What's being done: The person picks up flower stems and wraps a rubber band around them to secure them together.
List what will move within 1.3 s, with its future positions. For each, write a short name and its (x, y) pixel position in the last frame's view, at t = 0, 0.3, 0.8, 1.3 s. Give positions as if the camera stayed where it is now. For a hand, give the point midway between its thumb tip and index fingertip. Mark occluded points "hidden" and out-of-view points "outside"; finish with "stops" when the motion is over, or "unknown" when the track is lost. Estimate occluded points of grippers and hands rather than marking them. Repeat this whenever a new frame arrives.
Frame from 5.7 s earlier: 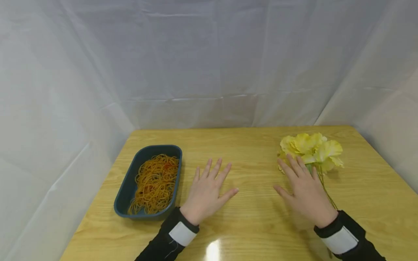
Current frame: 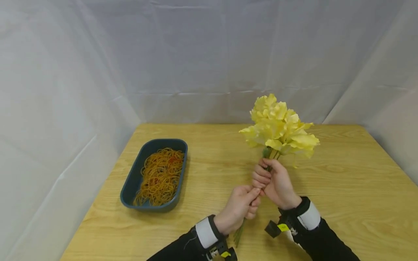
bunch of yellow artificial flowers: (278, 135) (276, 136) (280, 137) (291, 139)
left hand: (254, 189) (256, 192) (257, 195) (259, 197)
right hand: (258, 163) (252, 160) (262, 164) (269, 163)

